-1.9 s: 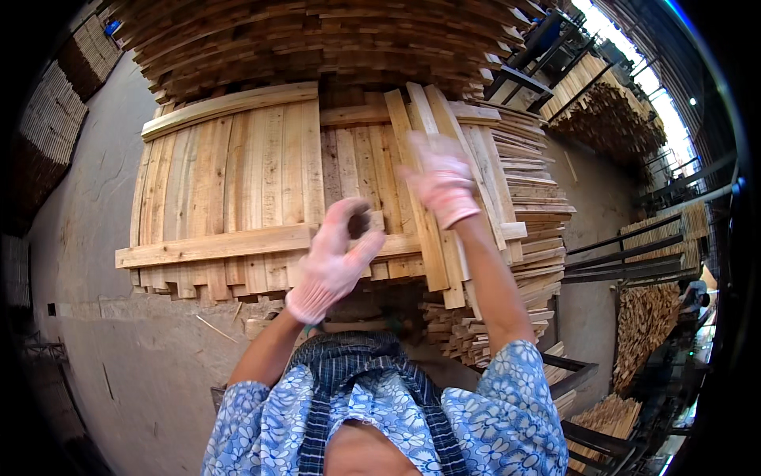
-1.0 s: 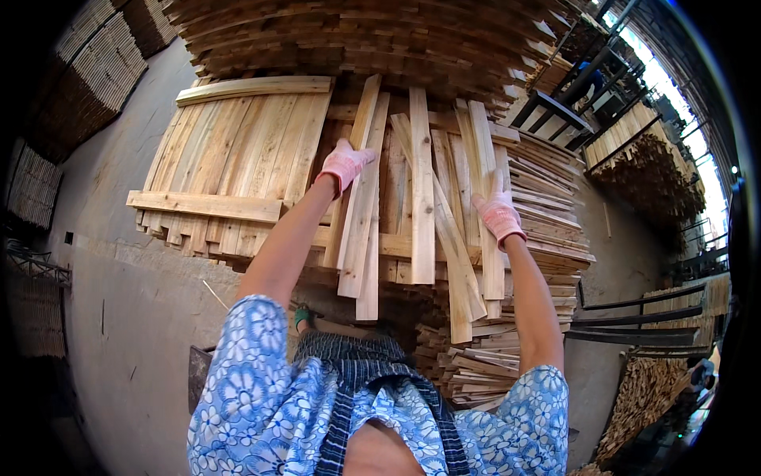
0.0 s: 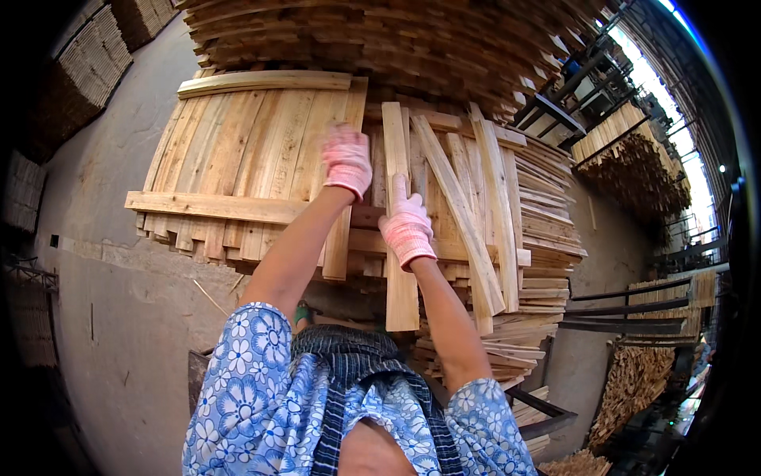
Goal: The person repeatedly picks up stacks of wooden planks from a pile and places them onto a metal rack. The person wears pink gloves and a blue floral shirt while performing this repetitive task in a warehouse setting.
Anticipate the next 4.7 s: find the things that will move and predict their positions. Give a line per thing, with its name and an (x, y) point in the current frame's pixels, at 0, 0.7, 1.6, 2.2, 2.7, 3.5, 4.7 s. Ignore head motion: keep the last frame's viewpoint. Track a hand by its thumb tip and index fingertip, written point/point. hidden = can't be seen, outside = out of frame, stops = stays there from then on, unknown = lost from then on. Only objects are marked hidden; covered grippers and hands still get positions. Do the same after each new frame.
light wooden plank: (346, 178) (328, 174) (322, 176) (322, 176) (322, 176) hidden hidden
pale wooden plank: (400, 214) (394, 180) (371, 179) (371, 179) (371, 179) (371, 179) hidden
light wooden plank: (461, 211) (461, 211) (450, 222) (440, 163) (395, 163) (395, 163) hidden
narrow pale wooden plank: (497, 202) (497, 202) (497, 202) (497, 202) (502, 190) (455, 202) hidden
left hand: (364, 158)/(361, 137) (339, 153)/(339, 136) (355, 165)/(351, 142) (350, 167)/(348, 141) (350, 167)/(348, 138) (378, 233)/(393, 191) (459, 352)/(466, 325)
right hand: (388, 219)/(404, 174) (383, 180)/(397, 147) (445, 233)/(466, 199) (439, 180)/(458, 151) (493, 182)/(505, 160) (442, 185)/(443, 173) (479, 395)/(483, 404)

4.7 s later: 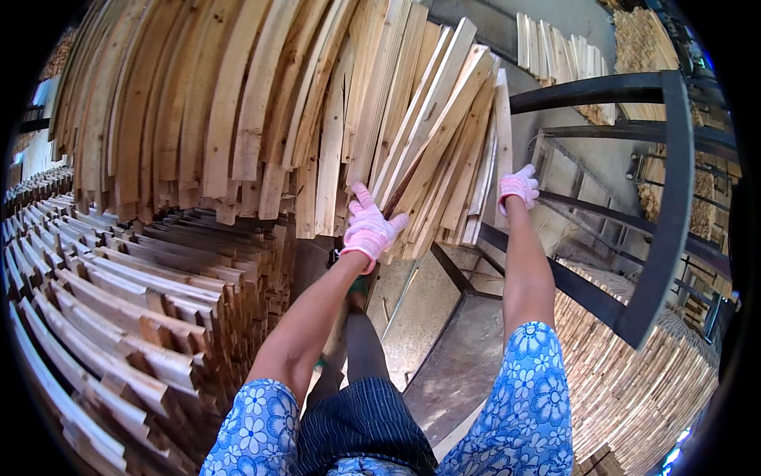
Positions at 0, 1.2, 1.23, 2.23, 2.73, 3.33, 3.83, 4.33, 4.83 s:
bundle of wooden planks: (442, 149) (444, 177) (443, 182) (421, 259) (399, 228) (402, 225) (413, 301) (104, 458) hidden
left hand: (401, 218)/(352, 183) (409, 262)/(380, 229) (410, 271)/(382, 237) (409, 338)/(373, 307) (370, 271)/(350, 240) (375, 279)/(375, 256) (433, 354)/(385, 298) outside/(243, 459) unknown
right hand: (508, 172)/(528, 168) (435, 222)/(454, 213) (436, 233)/(453, 221) (441, 293)/(410, 279) (400, 263)/(390, 250) (415, 260)/(399, 252) (453, 301)/(424, 288) unknown

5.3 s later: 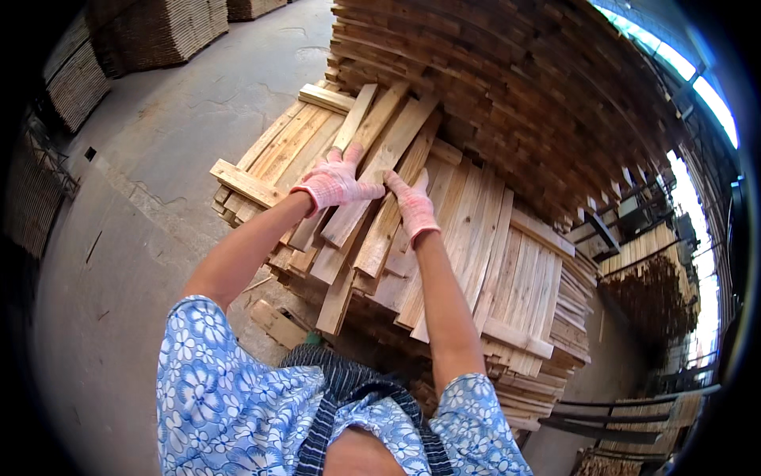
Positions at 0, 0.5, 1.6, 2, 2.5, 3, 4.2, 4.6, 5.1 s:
bundle of wooden planks: (369, 184) (358, 187) (353, 192) (351, 193) hidden hidden hidden hidden hidden
wide wooden plank: (398, 190) (456, 232) (454, 256) (463, 254) (472, 256) (472, 256) (472, 256) hidden hidden
light wooden plank: hidden hidden hidden (365, 211) (388, 183) (513, 282) (521, 285) (517, 278) (517, 278)
light wooden plank: hidden hidden hidden hidden hidden (362, 189) (390, 176) (371, 241) (396, 217)
small bunch of wooden planks: hidden hidden (345, 153) (344, 157) (311, 145) (292, 141) (373, 165) (362, 180) (307, 150)
left hand: (382, 193)/(352, 145) (366, 190)/(342, 140) (359, 190)/(341, 139) (370, 188)/(345, 142) (325, 155)/(313, 117) (294, 160)/(288, 128) (394, 224)/(384, 183) (364, 207)/(359, 178) (317, 188)/(317, 163)
right hand: (388, 173)/(422, 170) (445, 234)/(468, 214) (480, 268)/(490, 253) (461, 240)/(481, 223) (380, 161)/(404, 144) (506, 262)/(519, 239) (522, 271)/(528, 264) (468, 234)/(479, 211) (412, 174)/(432, 159)

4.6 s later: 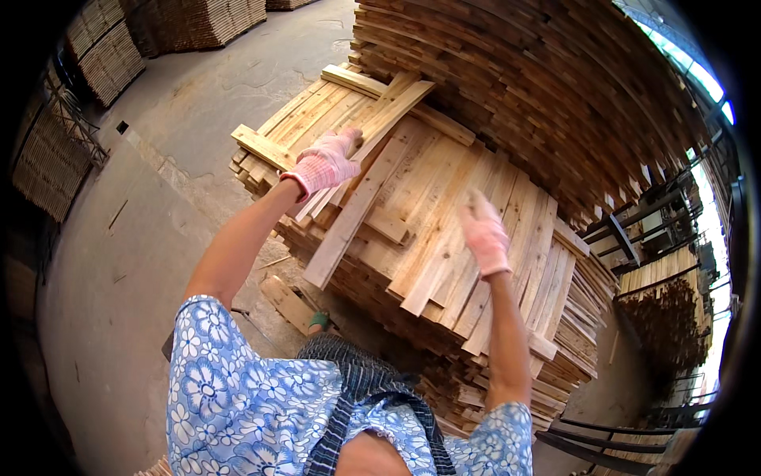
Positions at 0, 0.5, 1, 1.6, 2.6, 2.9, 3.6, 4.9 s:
light wooden plank: (360, 202) (380, 175) (355, 146) (560, 295) (553, 305) (542, 300) hidden hidden
small bunch of wooden planks: (354, 143) (309, 115) (332, 135) (529, 281) (535, 290) (535, 290) hidden hidden
bundle of narrow wooden planks: hidden hidden hidden hidden hidden hidden (475, 449) (452, 446)
left hand: (355, 168)/(354, 143) (315, 149)/(319, 129) (345, 123)/(341, 119) (535, 269)/(529, 253) (470, 371)/(494, 357) (477, 359)/(500, 348) (418, 424)/(420, 420) (434, 442)/(429, 423)
right hand: (462, 209)/(477, 189) (402, 140)/(428, 131) (366, 120)/(391, 123) (556, 269)/(573, 258) (549, 287)/(566, 275) (558, 275)/(561, 269) (476, 446)/(478, 447) (447, 452)/(434, 454)

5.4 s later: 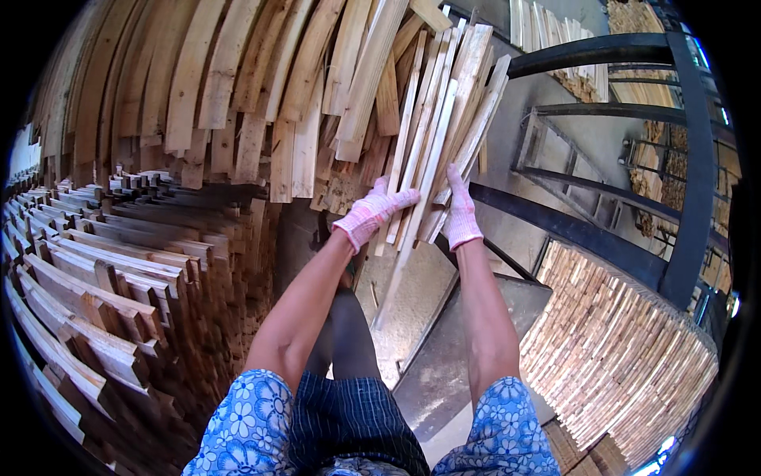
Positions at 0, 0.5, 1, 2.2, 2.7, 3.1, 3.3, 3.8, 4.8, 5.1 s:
bundle of narrow wooden planks: (440, 143) (408, 258) (404, 271) outside (152, 475) outside outside outside stops
long thin wooden slats: hidden hidden hidden hidden hidden hidden outside outside (148, 472) outside
left hand: (415, 199)/(384, 180) (386, 340)/(365, 303) (385, 349)/(359, 307) unknown
right hand: (450, 169)/(446, 169) (451, 296)/(431, 279) (439, 320)/(412, 302) unknown

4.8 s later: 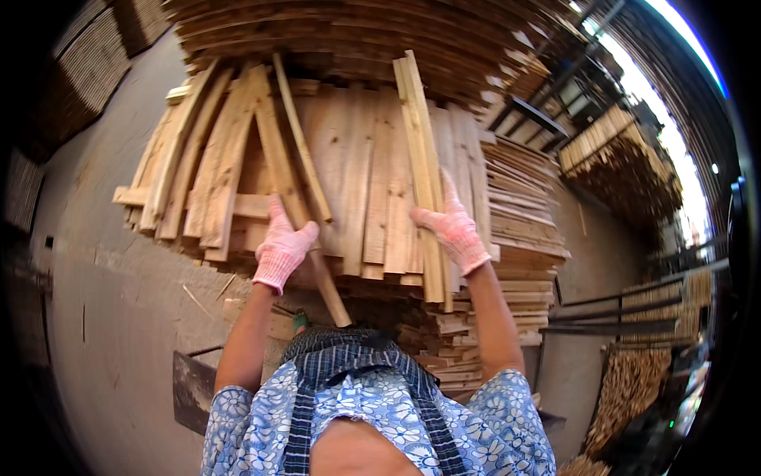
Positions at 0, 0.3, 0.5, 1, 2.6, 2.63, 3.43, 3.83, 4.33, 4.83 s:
few narrow wooden planks: (426, 178) (504, 196) (486, 193) (469, 191) (469, 191) (469, 191) (469, 191) (469, 191) (485, 217) (490, 220)
narrow wooden slat: hidden hidden hidden (404, 152) (417, 122) (420, 120) (400, 113) (416, 107) stops
long thin wooden slats: (289, 190) (277, 193) (273, 208) (272, 180) (227, 160) (229, 162) (204, 167) (259, 311) (362, 276) (383, 277)
left hand: (306, 228)/(269, 195) (287, 228)/(262, 191) (285, 266)/(254, 225) (325, 280)/(290, 245) (203, 237)/(190, 211) (206, 228)/(191, 204) (212, 159)/(190, 145) (256, 318)/(259, 309) (358, 266)/(362, 264) (392, 265)/(392, 269)
right hand: (418, 210)/(442, 169) (495, 219)/(507, 189) (478, 218)/(489, 196) (405, 158)/(407, 143) (423, 139)/(405, 118) (425, 133)/(407, 114) (407, 122)/(384, 101) (457, 149)/(453, 124) (470, 162)/(474, 155) (479, 171)/(479, 158)

